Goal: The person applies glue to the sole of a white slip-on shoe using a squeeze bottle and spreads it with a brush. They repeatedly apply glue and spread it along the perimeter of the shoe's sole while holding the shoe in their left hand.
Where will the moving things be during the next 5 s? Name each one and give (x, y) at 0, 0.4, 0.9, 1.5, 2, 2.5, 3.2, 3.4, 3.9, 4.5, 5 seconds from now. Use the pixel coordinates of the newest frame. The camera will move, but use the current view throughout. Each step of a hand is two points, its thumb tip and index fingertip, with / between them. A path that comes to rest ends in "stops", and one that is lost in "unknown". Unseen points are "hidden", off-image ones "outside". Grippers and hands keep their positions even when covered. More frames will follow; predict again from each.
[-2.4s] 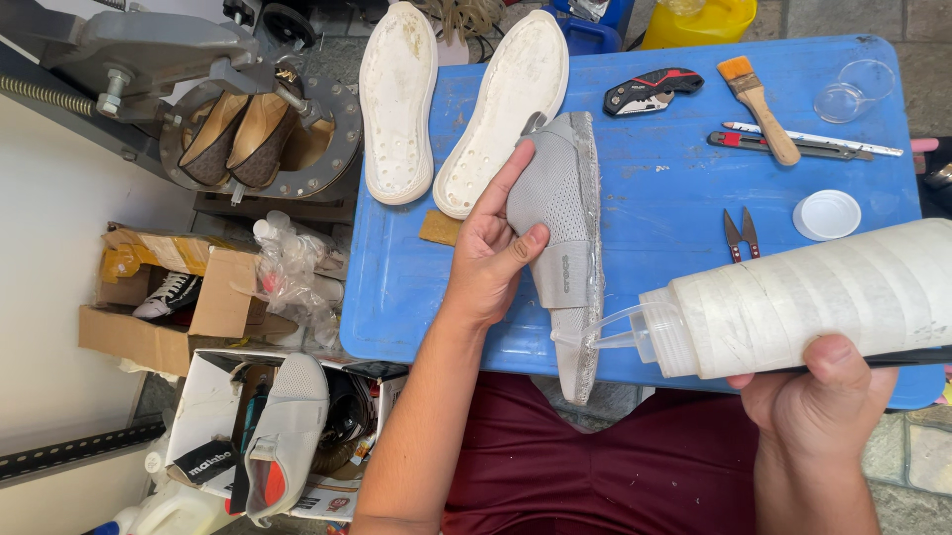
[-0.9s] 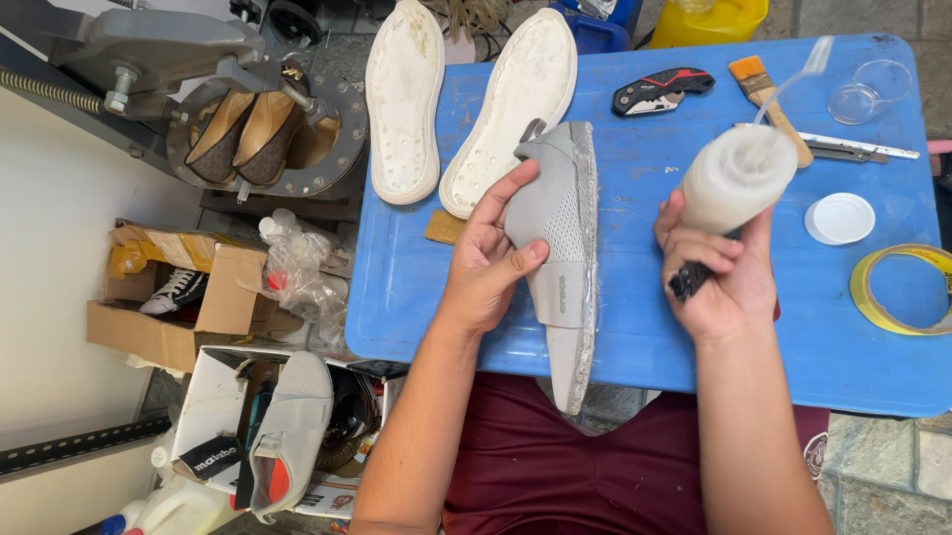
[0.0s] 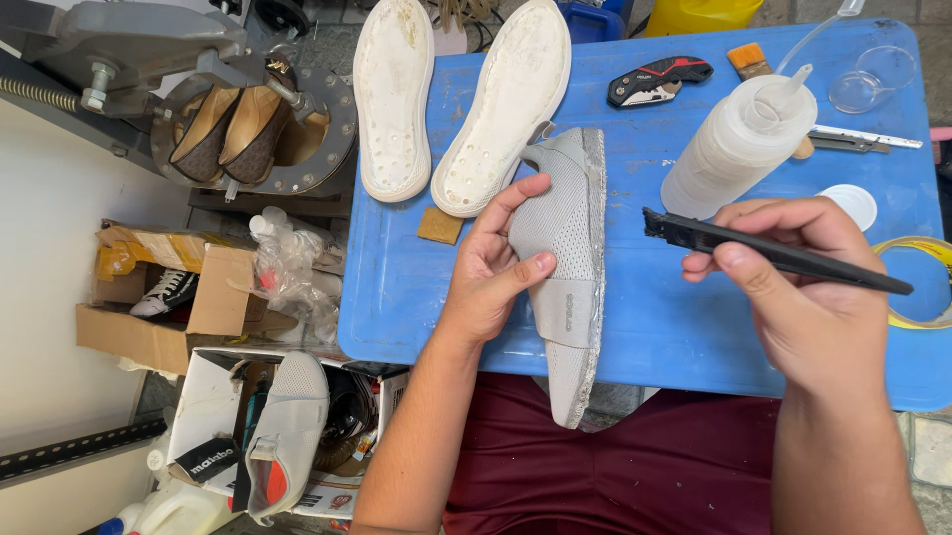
light grey slip-on shoe: (567, 267) (569, 267) (571, 263) (572, 267) (573, 262) (572, 258) (572, 255) (572, 253) (571, 251) (572, 241) (573, 236)
black glue brush: (773, 250) (735, 240) (725, 254) (727, 244) (736, 252) (739, 267) (741, 279) (740, 280) (740, 289) (747, 301) (756, 301)
left hand: (554, 262)/(543, 182) (560, 258)/(548, 181) (565, 254)/(545, 176) (566, 254)/(551, 174) (568, 248)/(551, 168) (569, 245)/(550, 164) (569, 239)/(549, 158) (568, 238)/(549, 156) (568, 235)/(548, 153) (570, 225)/(547, 144) (572, 216)/(545, 134)
right hand: (729, 250)/(740, 229) (696, 244)/(686, 226) (689, 259)/(675, 248) (689, 248)/(676, 236) (698, 265)/(680, 253) (698, 279)/(683, 272) (699, 291)/(682, 283) (700, 292)/(681, 285) (696, 302)/(681, 291) (701, 312)/(685, 297) (709, 308)/(695, 294)

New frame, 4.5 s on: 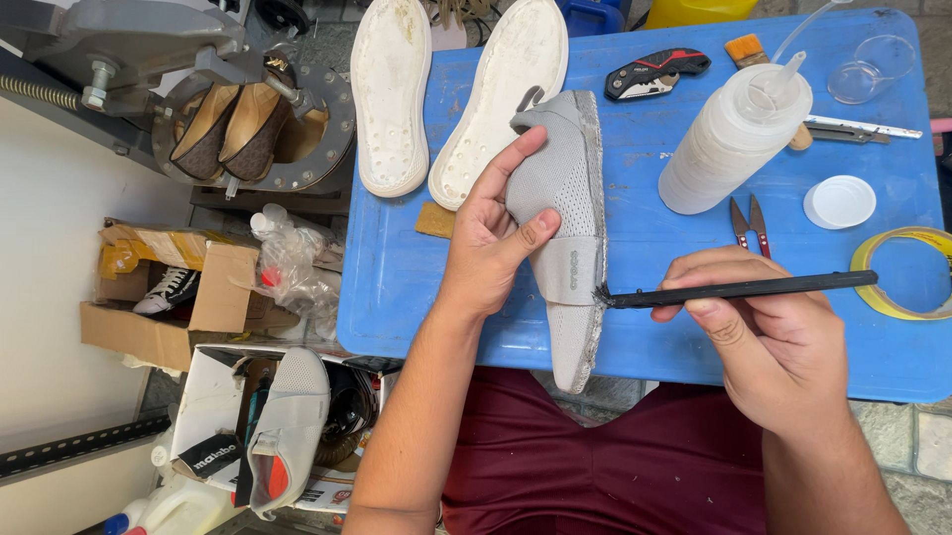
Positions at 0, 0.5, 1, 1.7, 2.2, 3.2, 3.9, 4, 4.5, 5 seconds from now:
light grey slip-on shoe: (565, 233) (567, 228) (565, 222) (565, 218) (562, 216) (564, 211) (563, 208) stops
black glue brush: (739, 290) (749, 290) (758, 294) (757, 298) (780, 305) (767, 301) (765, 309) stops
left hand: (562, 217)/(540, 136) (565, 207)/(537, 125) (565, 200)/(535, 119) (566, 194)/(534, 113) (559, 193)/(530, 111) (565, 182)/(529, 104) (565, 178)/(529, 101) (564, 177)/(528, 102) (564, 173)/(531, 98) (563, 169)/(530, 96)
right hand: (694, 302)/(678, 287) (702, 298)/(688, 284) (707, 303)/(694, 293) (707, 308)/(694, 291) (729, 313)/(717, 302) (716, 309)/(705, 298) (715, 315)/(704, 305) (714, 316)/(700, 305) (716, 321)/(705, 310) (712, 318)/(700, 304)

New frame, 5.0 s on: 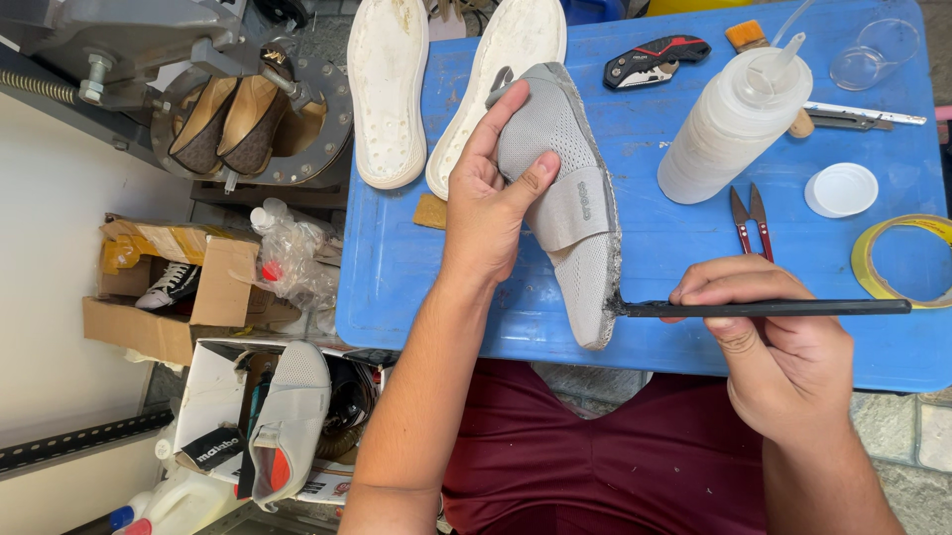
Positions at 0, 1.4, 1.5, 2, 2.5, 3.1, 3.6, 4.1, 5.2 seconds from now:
light grey slip-on shoe: (561, 195) (570, 204) (570, 204) (571, 207) (571, 204) (577, 202) stops
black glue brush: (760, 308) (798, 310) (800, 310) (800, 312) (802, 317) (813, 311) (819, 318) (800, 332) (899, 325)
left hand: (560, 161)/(527, 88) (562, 151)/(518, 80) (561, 151)/(517, 81) (556, 148)/(512, 88) (553, 146)/(510, 86) (552, 143)/(506, 87) (553, 138)/(506, 88) (552, 138)/(503, 89) (569, 239)/(513, 113)
right hand: (709, 311)/(697, 297) (744, 311)/(735, 303) (746, 313)/(737, 304) (747, 312)/(739, 303) (744, 315)/(740, 309) (775, 317)/(762, 300) (777, 317)/(770, 300) (772, 324)/(770, 342) (911, 352)/(933, 344)

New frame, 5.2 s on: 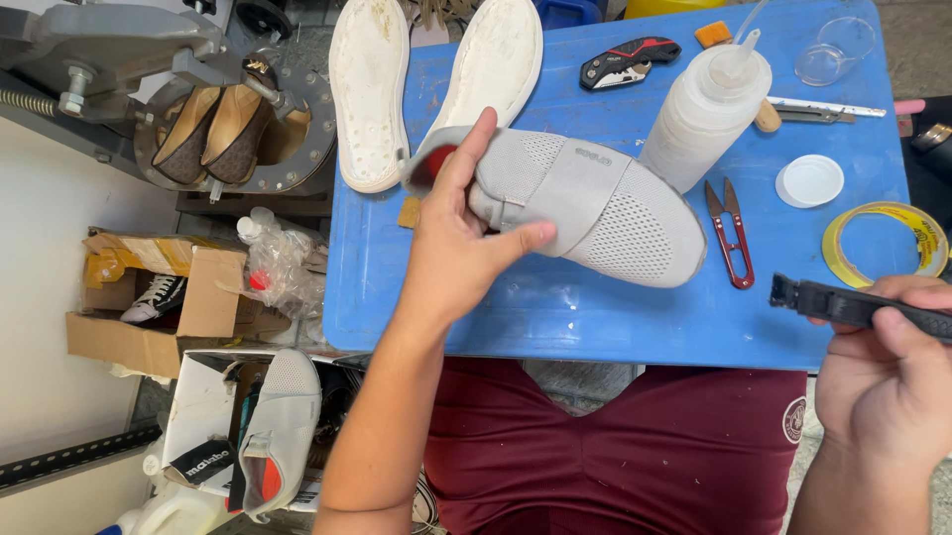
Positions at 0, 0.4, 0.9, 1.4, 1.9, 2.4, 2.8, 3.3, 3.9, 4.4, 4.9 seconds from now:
light grey slip-on shoe: (562, 201) (540, 253) (516, 264) (485, 253) (540, 234) (570, 208) (571, 206) (572, 204) (568, 198) (559, 203) (554, 220)
translucent glue squeeze bottle: (705, 119) (705, 119) (705, 119) (705, 119) (713, 111) outside outside outside outside (898, 166) (742, 98)
black glue brush: (870, 309) (861, 295) (807, 250) (714, 249) (688, 198) outside outside outside (940, 293) (816, 258) (688, 191)
left hand: (553, 233)/(496, 114) (535, 309)/(515, 232) (502, 325)/(466, 231) (457, 291)/(398, 203) (485, 259)/(463, 180) (519, 228)/(501, 150) (521, 226)/(501, 150) (522, 223)/(502, 149) (516, 218)/(495, 148) (507, 221)/(488, 149) (504, 225)/(487, 151)
right hand: (883, 334)/(902, 326) (869, 312)/(881, 306) (798, 250)/(812, 244) (799, 170)/(681, 190) (755, 118)/(686, 105) outside outside outside outside outside/(889, 156) (770, 110)/(676, 118)

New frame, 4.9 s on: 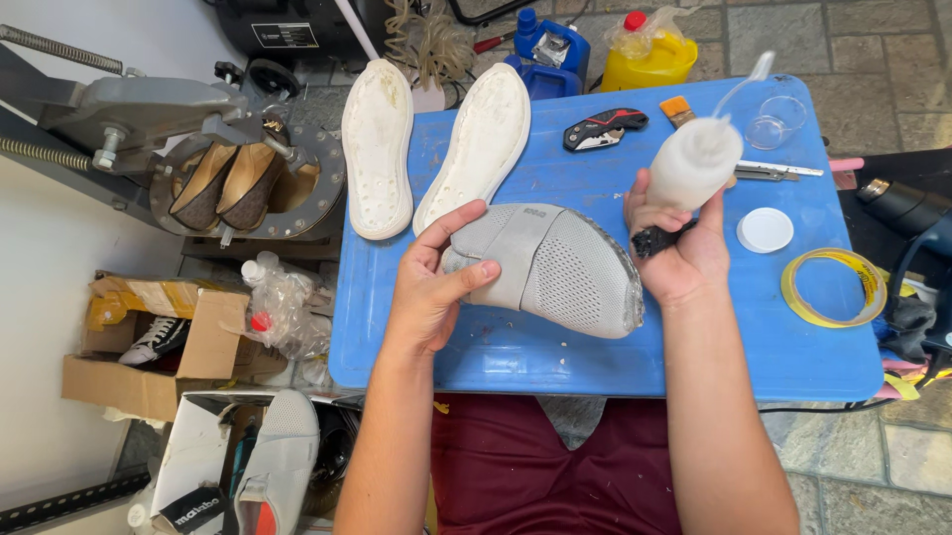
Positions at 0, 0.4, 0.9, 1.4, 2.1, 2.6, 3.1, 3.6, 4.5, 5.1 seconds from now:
light grey slip-on shoe: (540, 266) (545, 267) (559, 272) (558, 260) (555, 265) stops
black glue brush: (657, 238) (714, 302) (835, 336) (794, 347) (805, 332) (809, 341) (790, 360) (810, 332) (795, 346) (789, 356)
left hand: (497, 271)/(481, 206) (503, 270)/(486, 206) (516, 277)/(496, 211) (519, 271)/(490, 206) (518, 276)/(490, 211) (525, 277)/(492, 210) (523, 273)/(485, 208) (525, 280)/(493, 214) (519, 273)/(488, 214) (515, 269)/(487, 211)
right hand: (722, 171)/(643, 176) (787, 243)/(719, 247) outside/(824, 333) (798, 333)/(779, 332) (763, 328)/(773, 307) (760, 329)/(768, 306) (746, 347)/(756, 327) (762, 322)/(769, 304) (744, 337)/(761, 313) (742, 346)/(759, 320)

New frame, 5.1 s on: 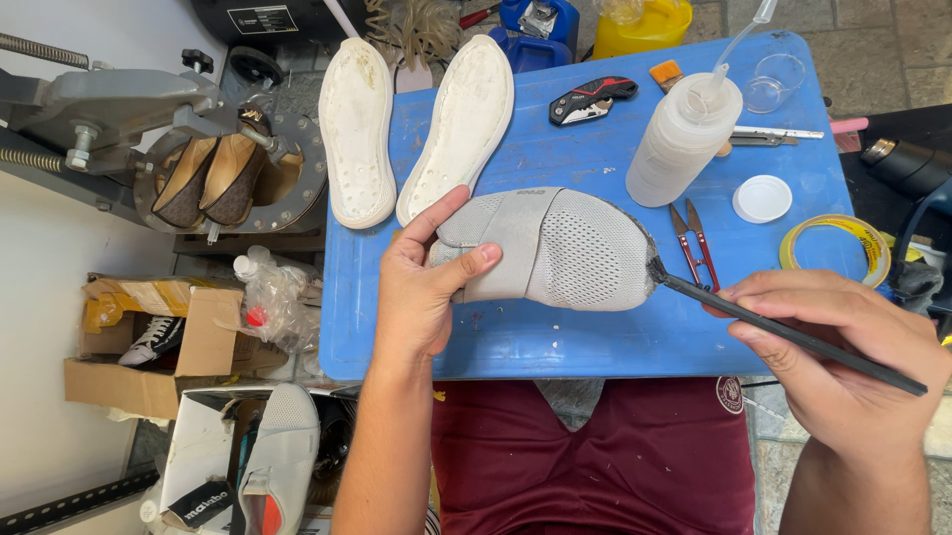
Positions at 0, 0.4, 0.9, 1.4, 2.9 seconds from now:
light grey slip-on shoe: (535, 248) (536, 242) (542, 249) (543, 252) (562, 246)
black glue brush: (785, 331) (782, 331) (792, 331) (792, 328) (708, 296)
left hand: (497, 252)/(468, 192) (494, 248)/(464, 192) (492, 253)/(474, 197) (490, 253)/(476, 201) (488, 317)/(440, 214)
right hand: (736, 323)/(754, 295) (730, 325)/(755, 294) (739, 330)/(763, 299) (744, 323)/(765, 305) (710, 298)/(695, 302)

